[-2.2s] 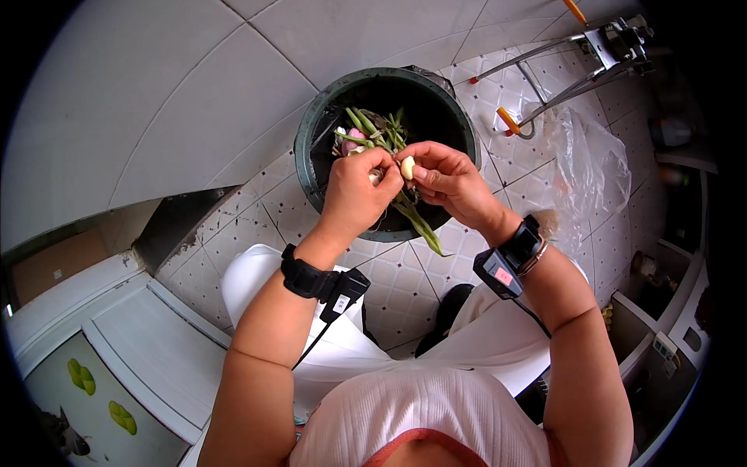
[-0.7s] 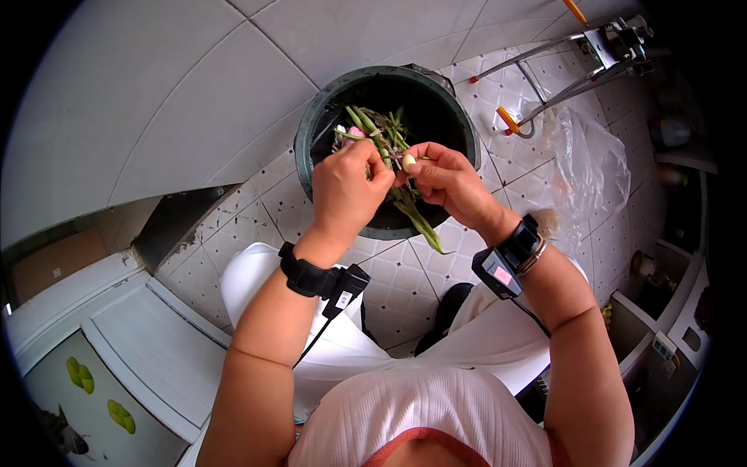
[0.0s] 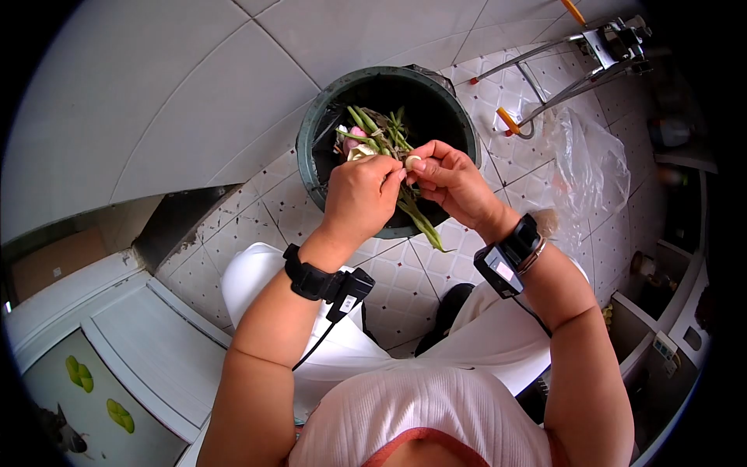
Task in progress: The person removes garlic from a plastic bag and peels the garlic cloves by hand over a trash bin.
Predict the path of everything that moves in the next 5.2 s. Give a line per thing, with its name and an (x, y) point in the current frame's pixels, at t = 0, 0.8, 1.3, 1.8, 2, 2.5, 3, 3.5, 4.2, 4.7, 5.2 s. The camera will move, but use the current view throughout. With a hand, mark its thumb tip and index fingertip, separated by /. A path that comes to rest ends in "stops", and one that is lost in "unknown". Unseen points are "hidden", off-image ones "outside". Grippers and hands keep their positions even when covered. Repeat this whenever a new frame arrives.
garlic bulb with roots: hidden hidden (385, 180) (377, 172) (375, 169) (367, 162) (372, 165) (386, 154) (398, 158) (390, 153) hidden
plump garlic clove: (412, 163) (408, 170) (410, 161) (424, 162) (431, 165) (440, 158) (445, 163) hidden hidden hidden hidden
peeled garlic clove: hidden hidden hidden (435, 182) (437, 181) (445, 170) (438, 173) hidden hidden hidden hidden
left hand: (403, 172)/(398, 170) (382, 164)/(375, 169) (404, 173)/(397, 174) (381, 160)/(376, 169) (380, 152)/(382, 153) (390, 154)/(389, 148) (391, 151)/(389, 137) (393, 160)/(388, 134) (400, 169)/(400, 139) (404, 161)/(405, 144) (409, 168)/(406, 162)
right hand: (417, 160)/(415, 159) (414, 170)/(407, 157) (419, 162)/(409, 152) (436, 145)/(410, 152) (440, 138)/(410, 148) (440, 142)/(416, 123) (447, 150)/(410, 123) (414, 160)/(409, 152) (411, 161)/(410, 152) (427, 146)/(417, 153) (425, 143)/(419, 152)

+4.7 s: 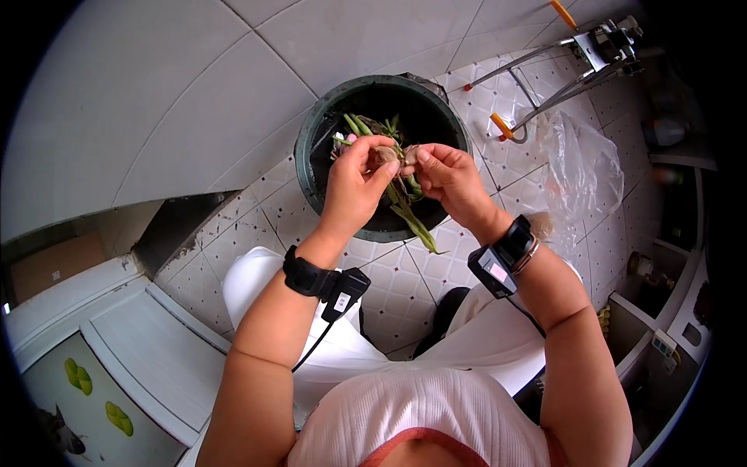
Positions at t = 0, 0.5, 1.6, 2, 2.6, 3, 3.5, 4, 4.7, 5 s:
garlic bulb with roots: (384, 159) hidden hidden hidden (376, 193) (368, 177) stops
small garlic clove: (411, 155) (412, 165) (413, 173) (410, 176) (403, 164) (395, 165) (395, 168) (403, 160) (395, 172) (405, 159)
left hand: (398, 166)/(399, 150) (402, 173)/(399, 168) (402, 180)/(401, 180) (403, 182)/(401, 183) (384, 170)/(389, 177) (393, 164)/(391, 175) (390, 168)/(387, 179) (389, 166)/(387, 170) (390, 172)/(386, 177) (387, 171)/(379, 177)
right hand: (420, 152)/(410, 158) (418, 149)/(412, 157) (416, 158)/(415, 171) (414, 161)/(412, 175) (410, 161)/(397, 159) (402, 165)/(386, 161) (401, 166)/(387, 168) (411, 156)/(396, 150) (401, 174)/(395, 170) (412, 158)/(405, 153)

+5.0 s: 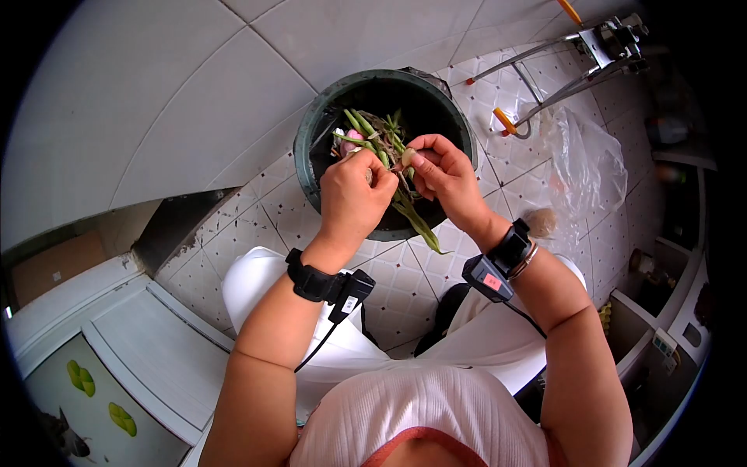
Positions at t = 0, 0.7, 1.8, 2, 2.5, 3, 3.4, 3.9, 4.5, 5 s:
small garlic clove: (407, 156) (407, 159) (406, 167) (404, 167) (406, 166) (403, 170) (408, 165) (403, 167) (402, 173) (406, 167)
left hand: (389, 169)/(381, 176) (396, 164)/(395, 173) (400, 175)/(396, 175) (396, 171)/(391, 175) (396, 174)/(397, 169) (390, 173)/(384, 173) (390, 171)/(386, 173) (398, 177)/(394, 177) (393, 183)/(384, 185) (370, 165)/(363, 167)
right hand: (415, 156)/(408, 151) (409, 165)/(408, 156) (411, 161)/(408, 165) (411, 161)/(409, 167) (412, 160)/(410, 164) (409, 164)/(410, 172) (415, 159)/(407, 162) (411, 163)/(405, 162) (404, 176)/(403, 166) (410, 166)/(404, 160)

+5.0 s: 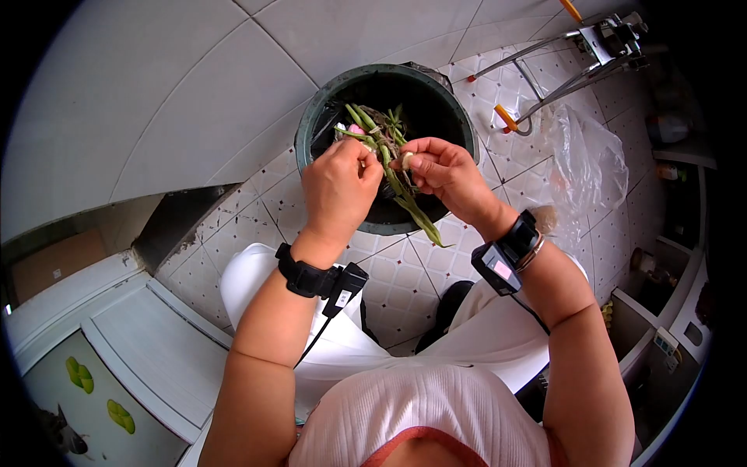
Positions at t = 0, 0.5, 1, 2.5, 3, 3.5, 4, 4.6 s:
garlic bulb with roots: hidden hidden hidden (391, 167) (377, 166) (381, 166) (386, 182) (381, 188)
slender garlic clove: hidden hidden hidden (402, 163) (409, 147) (407, 153) (405, 148) (403, 156)
left hand: (372, 157)/(365, 160) (398, 169)/(393, 165) (394, 169)/(386, 171) (399, 176)/(396, 153) (398, 163)/(395, 157) (400, 158)/(396, 157) (402, 154)/(406, 161) (393, 160)/(401, 162)
right hand: (412, 158)/(405, 153) (414, 154)/(409, 151) (408, 160)/(404, 150) (404, 169)/(411, 167) (417, 143)/(401, 141) (415, 144)/(401, 145) (418, 146)/(409, 144) (418, 153)/(407, 151)

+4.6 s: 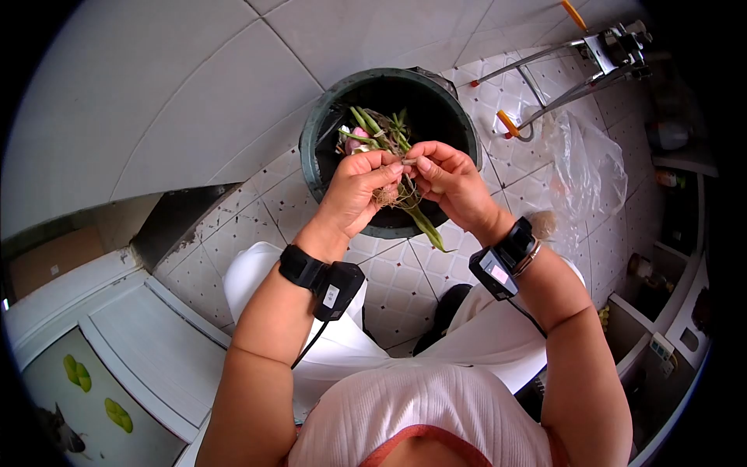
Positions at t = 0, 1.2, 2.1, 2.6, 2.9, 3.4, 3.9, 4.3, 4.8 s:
garlic bulb with roots: (385, 193) (376, 174) (378, 177) (378, 171) (376, 168) (378, 170) (380, 172) (382, 174) (387, 181)
left hand: (398, 165)/(406, 167) (402, 167)/(394, 174) (398, 175)/(390, 183) (400, 165)/(394, 166) (402, 160)/(398, 160) (408, 173)/(407, 171) (395, 164)/(390, 165) (397, 164)/(394, 162) (412, 179)/(406, 172)

